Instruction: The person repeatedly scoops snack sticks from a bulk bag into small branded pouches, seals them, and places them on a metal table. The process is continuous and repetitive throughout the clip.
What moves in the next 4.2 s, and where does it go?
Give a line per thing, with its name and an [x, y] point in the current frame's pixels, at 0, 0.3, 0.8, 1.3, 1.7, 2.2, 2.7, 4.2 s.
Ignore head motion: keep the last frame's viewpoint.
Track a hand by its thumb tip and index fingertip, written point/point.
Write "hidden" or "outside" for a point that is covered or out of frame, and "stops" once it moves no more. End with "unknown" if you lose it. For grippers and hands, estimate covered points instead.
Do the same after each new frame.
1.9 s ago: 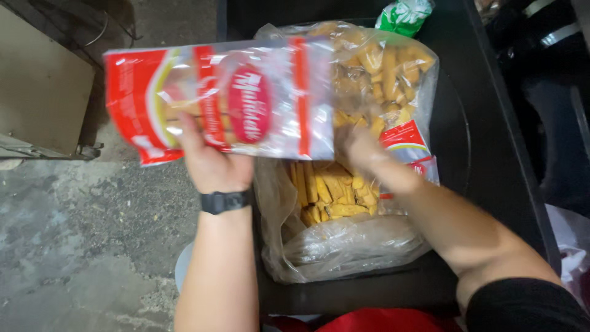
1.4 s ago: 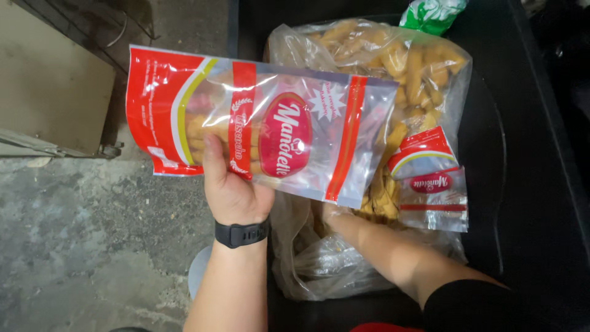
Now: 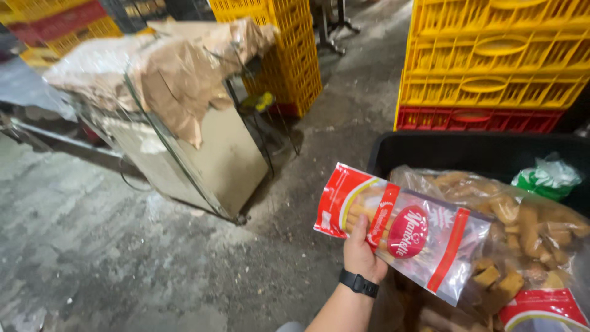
red and clear Manolette pouch: [402, 231] [394, 219] [396, 200] [430, 220] [426, 221] [430, 224] [439, 227] [447, 317]
bunch of golden snack sticks: hidden [482, 275] [506, 238] [482, 244] [453, 235] [441, 232] [440, 232] hidden
left hand: [363, 214]/[370, 202] [361, 202]/[368, 192] [365, 190]/[384, 180] [394, 220]/[396, 199] [407, 229]/[403, 201] [407, 229]/[406, 203] [405, 228]/[407, 205] [434, 322]/[438, 299]
right hand: [451, 321]/[439, 300] [486, 280]/[476, 255] [529, 274]/[546, 246] [533, 287]/[524, 240] [506, 279]/[516, 245] [514, 268]/[521, 244] [545, 265]/[532, 255] [502, 293]/[495, 278]

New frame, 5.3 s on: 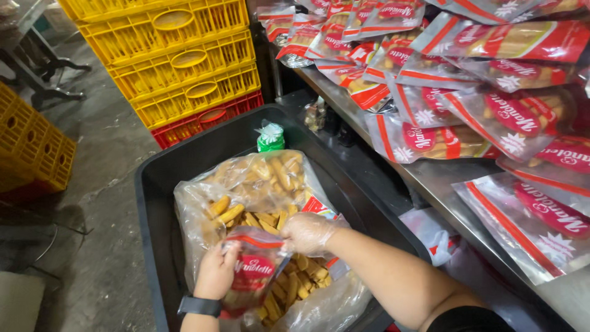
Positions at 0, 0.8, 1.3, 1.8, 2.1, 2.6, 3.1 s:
red and clear Manolette pouch: [251, 272] [236, 262] [240, 264] [242, 260] stops
left hand: [238, 244]/[238, 248] [228, 231]/[234, 220] [229, 236]/[236, 228] [227, 237]/[232, 235] [236, 234]/[242, 226] [237, 226]/[235, 218] [236, 233]/[239, 221]
right hand: [287, 251]/[293, 245] [264, 255]/[266, 245] [264, 255]/[259, 247] [263, 248]/[256, 218] [263, 248]/[264, 229] [251, 255]/[246, 241] [244, 254]/[241, 246]

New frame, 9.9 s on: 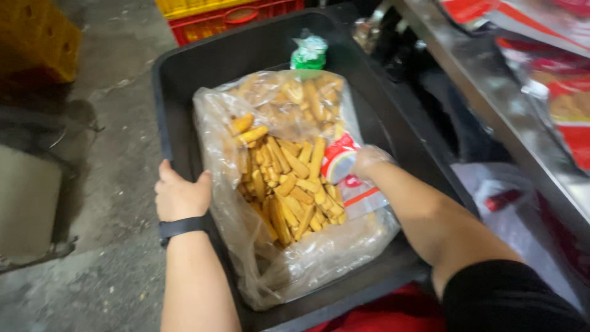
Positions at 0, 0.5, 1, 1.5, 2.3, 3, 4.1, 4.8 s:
red and clear Manolette pouch: [350, 175] [345, 170] [311, 136] [309, 148] [276, 173] [274, 161] [295, 121] [350, 177]
left hand: [207, 174]/[159, 161] [247, 172]/[234, 160] [292, 185]/[289, 164] [274, 175]/[271, 159] [287, 169]/[287, 173] [284, 169]/[281, 178] [322, 171]/[313, 180] [286, 150]/[278, 141]
right hand: [355, 168]/[360, 161] [336, 153]/[337, 151] [346, 108]/[332, 117] [332, 108]/[330, 113] [292, 172]/[289, 175] [295, 179]/[288, 166] [284, 118]/[269, 121] [312, 140]/[289, 144]

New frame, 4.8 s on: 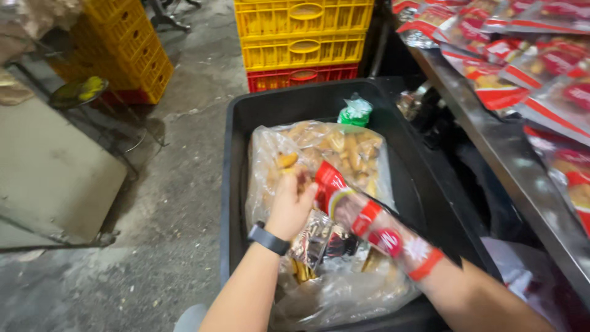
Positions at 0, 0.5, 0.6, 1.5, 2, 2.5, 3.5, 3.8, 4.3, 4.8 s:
red and clear Manolette pouch: [376, 226] [345, 191] [342, 183] [185, 166] [190, 175] [194, 175] stops
red and clear Manolette pouch: [327, 240] [327, 240] [327, 240] [327, 240] [304, 289] [311, 286] stops
bunch of golden snack sticks: hidden hidden hidden hidden hidden hidden [335, 204] [331, 203] [325, 201] [347, 210]
left hand: [320, 189]/[314, 179] [275, 184]/[275, 186] [270, 180]/[270, 182] [237, 185]/[228, 167] [246, 186]/[233, 171] [252, 185]/[238, 171] [250, 189]/[238, 174] [253, 189]/[241, 175] stops
right hand: [345, 185]/[323, 185] [423, 193]/[378, 194] [429, 192]/[386, 192] [324, 223]/[333, 211] outside [367, 213]/[355, 208] [328, 214]/[335, 201] [313, 194]/[305, 195] [317, 210]/[317, 199] [344, 214]/[352, 200]

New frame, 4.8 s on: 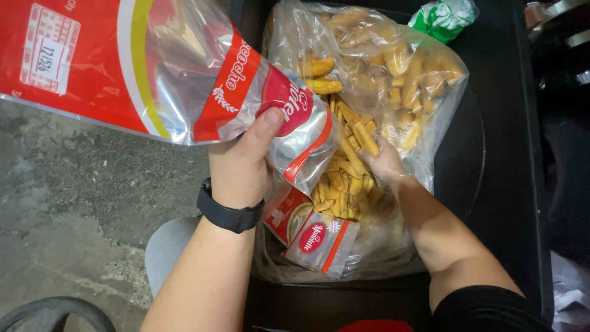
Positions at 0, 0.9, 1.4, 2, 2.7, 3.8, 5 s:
red and clear Manolette pouch: [184, 78] [188, 73] [190, 75] [198, 72] [250, 73] [269, 92] [275, 89]
bunch of golden snack sticks: [360, 143] hidden hidden [332, 146] [348, 128] [332, 137] [329, 142]
left hand: [277, 115]/[260, 82] [278, 113]/[264, 81] [287, 113]/[274, 83] [248, 83]/[248, 64] [287, 114]/[286, 66] [305, 136]/[311, 96] [309, 115]/[316, 98]
right hand: [356, 147]/[368, 133] [338, 178]/[352, 155] [273, 119]/[265, 91] [356, 161]/[345, 135] [358, 155]/[366, 108] [334, 167]/[351, 127] [350, 141]/[352, 127]

